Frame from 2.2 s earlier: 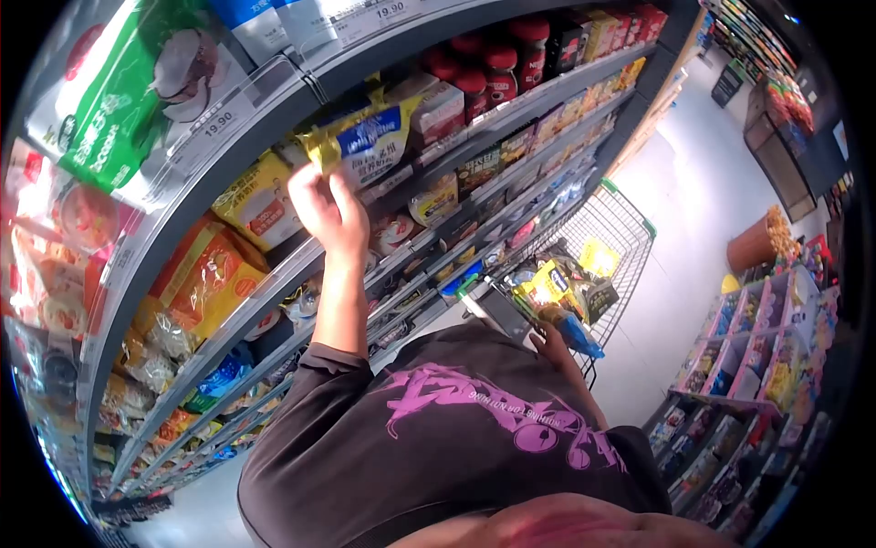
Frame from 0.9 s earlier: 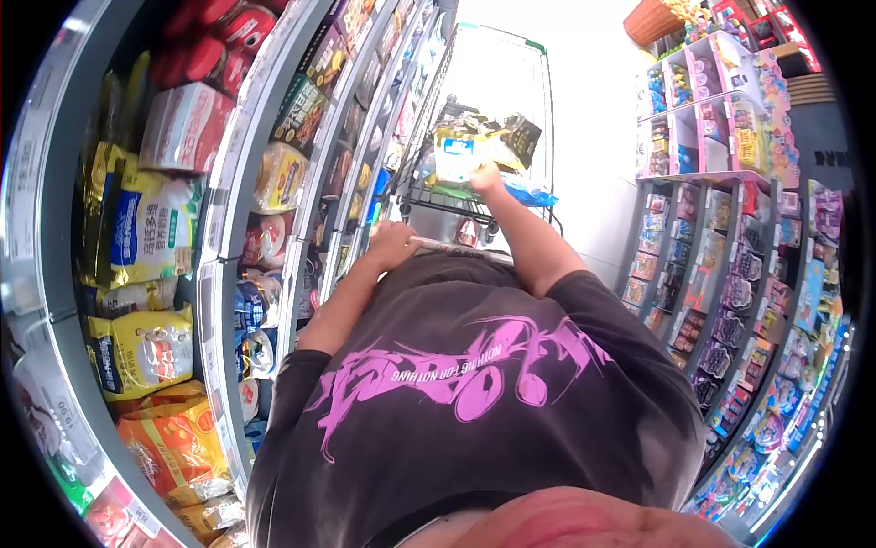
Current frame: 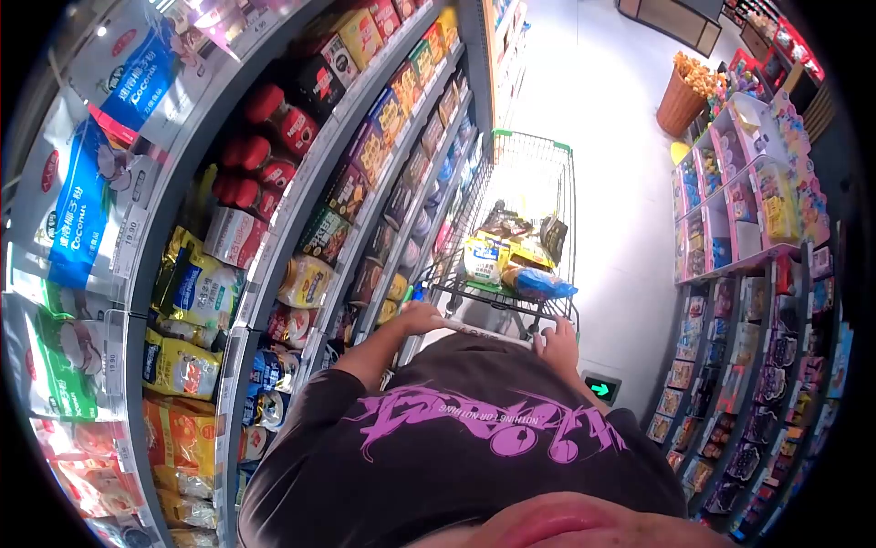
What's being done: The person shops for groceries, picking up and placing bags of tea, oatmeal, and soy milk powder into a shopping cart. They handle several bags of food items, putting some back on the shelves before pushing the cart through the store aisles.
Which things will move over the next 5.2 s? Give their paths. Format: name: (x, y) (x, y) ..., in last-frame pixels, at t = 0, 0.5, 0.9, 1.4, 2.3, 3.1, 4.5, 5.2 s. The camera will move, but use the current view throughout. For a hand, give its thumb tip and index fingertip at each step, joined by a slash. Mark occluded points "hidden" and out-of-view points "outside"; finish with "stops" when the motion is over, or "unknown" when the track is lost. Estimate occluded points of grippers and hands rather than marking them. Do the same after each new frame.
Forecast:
wire shopping cart with green trim: (513, 233) (527, 209) (539, 185) (552, 149) (578, 122) (591, 115) (587, 119) (579, 131)
left hand: (447, 328)/(438, 321) (466, 305)/(453, 298) (472, 286)/(458, 281) (492, 241)/(485, 236) (528, 184)/(524, 184) (547, 180)/(540, 180) (546, 194)/(538, 193) (534, 208)/(527, 207)
right hand: (537, 336)/(547, 332) (555, 308)/(565, 308) (570, 283)/(577, 286) (588, 244)/(590, 248) (606, 204)/(615, 207) (621, 196)/(624, 200) (621, 203)/(625, 205) (613, 218)/(618, 218)

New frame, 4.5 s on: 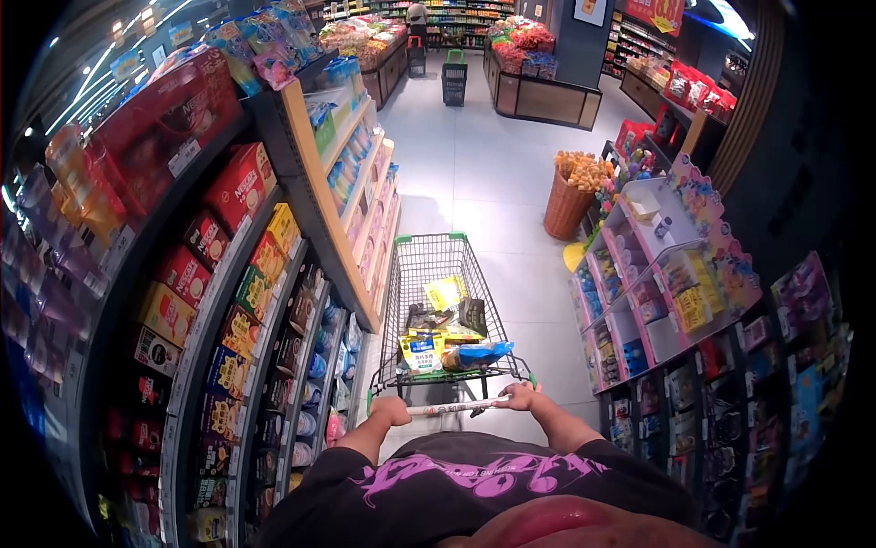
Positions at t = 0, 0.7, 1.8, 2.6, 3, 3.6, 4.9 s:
wire shopping cart with green trim: (443, 318) (433, 340) (431, 363) (443, 399) (453, 424) (458, 492) outside
left hand: (405, 419)/(399, 414) (394, 438)/(389, 433) (394, 456)/(391, 452) (437, 496)/(430, 494) (465, 520)/(458, 516) outside outside
right hand: (491, 407)/(501, 398) (483, 428)/(493, 417) (487, 450)/(496, 437) (522, 458)/(524, 444) (539, 466)/(539, 449) (563, 507)/(559, 486) (521, 539)/(508, 525)

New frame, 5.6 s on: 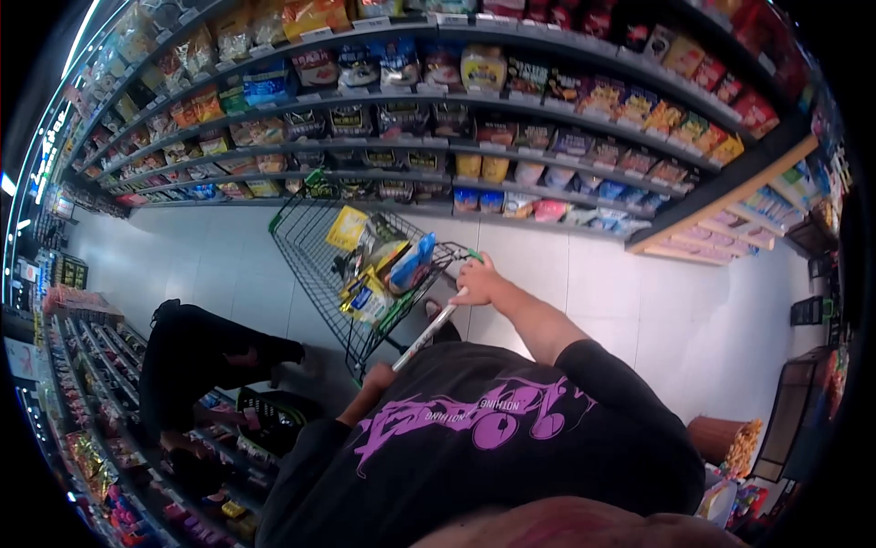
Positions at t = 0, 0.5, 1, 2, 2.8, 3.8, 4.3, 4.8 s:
wire shopping cart with green trim: (367, 267) (328, 243) (310, 236) (273, 213) (247, 193) (235, 184) stops
blue food bag: (412, 263) (412, 263) (412, 263) (412, 263) (270, 170) (322, 80) (264, 90) (266, 91)
left hand: (399, 373)/(391, 374) (371, 332)/(367, 335) (352, 300)/(347, 308) (311, 256)/(306, 268) (261, 185)/(261, 182) (284, 75)/(276, 68) (282, 63)/(283, 61) (266, 115)/(259, 112)
right hand: (452, 303)/(464, 290) (410, 249)/(409, 232) (393, 215)/(382, 209) (350, 180)/(329, 177) (314, 178)/(301, 172) (319, 85)/(324, 75) (313, 64)/(324, 61) (312, 80)/(322, 70)

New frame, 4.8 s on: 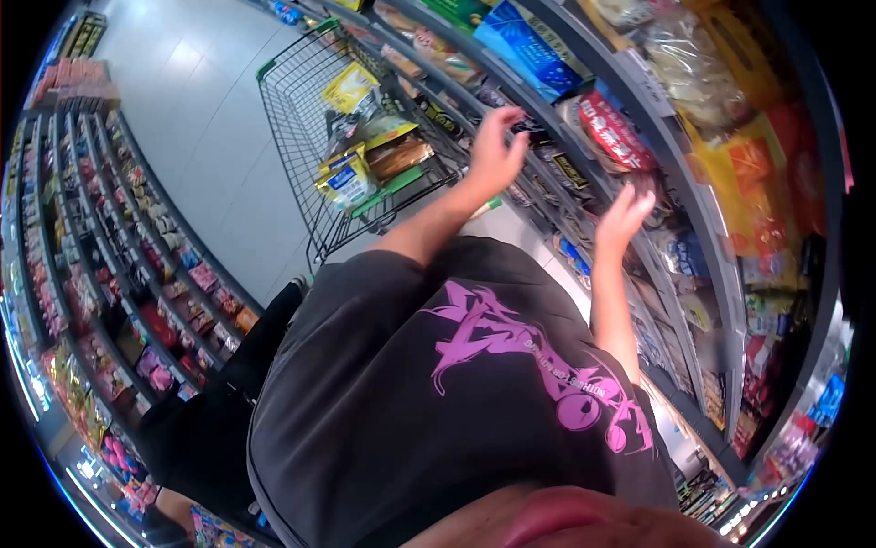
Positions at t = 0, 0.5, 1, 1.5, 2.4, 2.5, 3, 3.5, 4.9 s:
wire shopping cart with green trim: (353, 144) (353, 144) (353, 144) (353, 144) (353, 144) (353, 144) (353, 144) (353, 144) (374, 152)
yellow Nestle milk powder bag with green label: (346, 179) (349, 174) (353, 165) (446, 166) (679, 306) (685, 310) (736, 342) (775, 342) (769, 327)
yellow Nestle milk powder bag with brown label: (339, 164) (339, 164) (366, 168) (462, 188) (754, 360) (775, 348) (773, 274) stops
left hand: (519, 133)/(511, 111) (340, 184)/(320, 157) (348, 182)/(344, 183) (423, 196)/(427, 191) (710, 301)/(720, 310) (714, 307)/(725, 315) (754, 348)/(763, 352) (782, 347)/(790, 341) (358, 247)/(333, 238)
right hand: (630, 187)/(645, 178) (567, 311)/(577, 306) (558, 299)/(558, 297) (578, 282)/(588, 260) (744, 371)/(748, 362) (762, 358)/(764, 350) (754, 383)/(767, 386) (751, 355)/(765, 363) (516, 242)/(524, 206)

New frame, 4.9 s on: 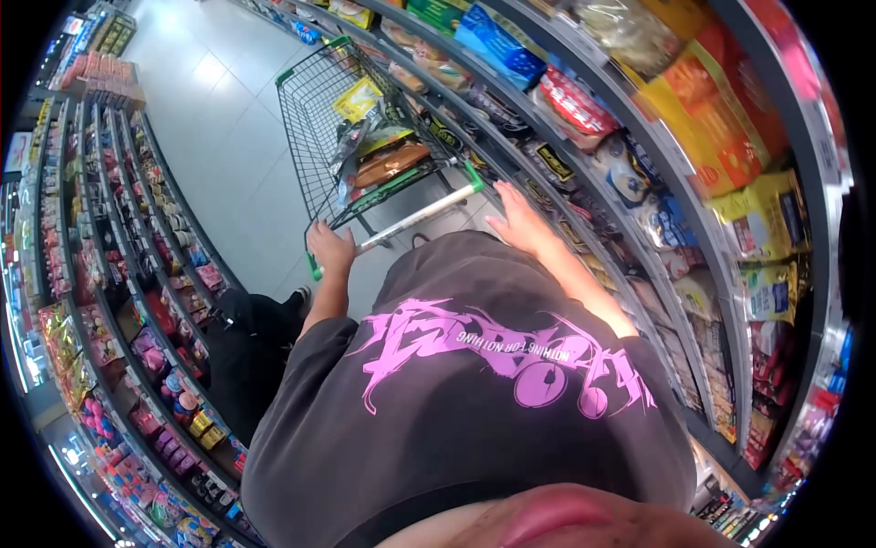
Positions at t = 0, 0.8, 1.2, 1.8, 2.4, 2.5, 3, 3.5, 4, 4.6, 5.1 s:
wire shopping cart with green trim: (367, 144) (334, 130) (322, 114) (282, 98) (246, 88) (243, 88) (230, 78) (228, 60) (219, 66) (222, 79) (211, 83)
yellow soy milk powder pouch: (359, 100) (359, 100) (359, 100) (359, 100) (359, 100) (359, 100) (359, 100) (359, 100) (359, 100) (359, 100) (274, 97)
black soy milk powder pouch: (390, 115) (390, 115) (390, 115) (390, 115) (390, 115) (390, 115) (390, 115) (390, 115) (312, 90) (301, 82) (283, 85)
left hand: (347, 231)/(325, 221) (335, 223)/(315, 219) (318, 209)/(299, 201) (283, 184)/(267, 180) (244, 161)/(235, 163) (240, 158)/(231, 160) (233, 142)/(223, 146) (230, 130)/(222, 127) (227, 126)/(218, 126) (224, 137)/(218, 135) (215, 137)/(209, 137)
right hand: (490, 218)/(498, 184) (438, 188)/(452, 160) (419, 175)/(435, 152) (376, 150)/(383, 123) (329, 118)/(335, 91) (324, 114)/(329, 86) (311, 93)/(317, 72) (262, 61)/(275, 58) (268, 61)/(270, 59) (252, 67)/(252, 68) (239, 73)/(238, 72)

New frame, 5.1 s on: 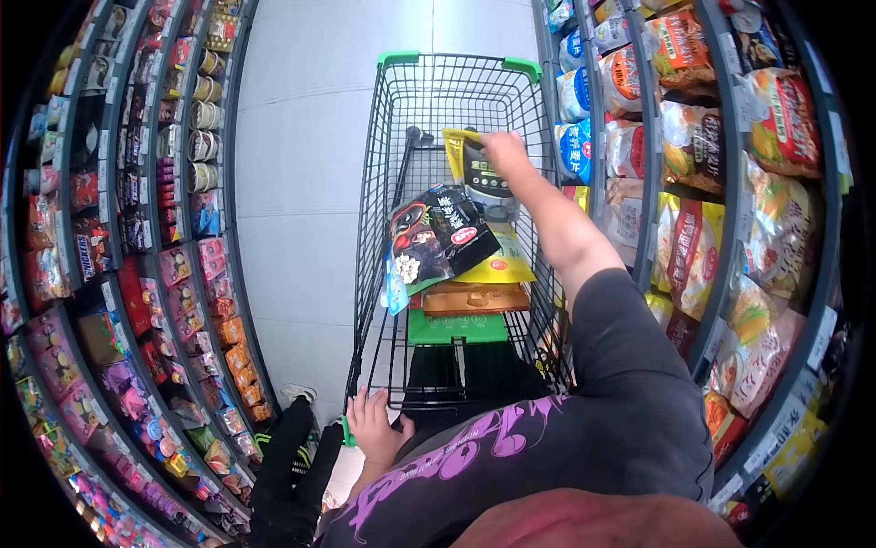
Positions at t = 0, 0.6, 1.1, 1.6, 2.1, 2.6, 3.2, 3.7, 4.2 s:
wire shopping cart with green trim: (454, 233) (488, 301) (532, 296) (683, 454) stops
yellow soy milk powder pouch: (460, 155) (546, 194) (643, 389) (672, 402) (822, 285) (806, 353) (787, 347) (780, 363) (771, 375)
black soy milk powder pouch: (490, 178) (541, 248) (611, 421) (639, 484) (737, 496) (732, 512) (745, 509) (746, 501) (746, 501)
left hand: (400, 417)/(385, 394) (406, 394)/(388, 370) (431, 376)/(432, 350) (648, 523)/(697, 501) unknown
right hand: (483, 153)/(483, 149) (652, 443)/(670, 443) outside outside unknown

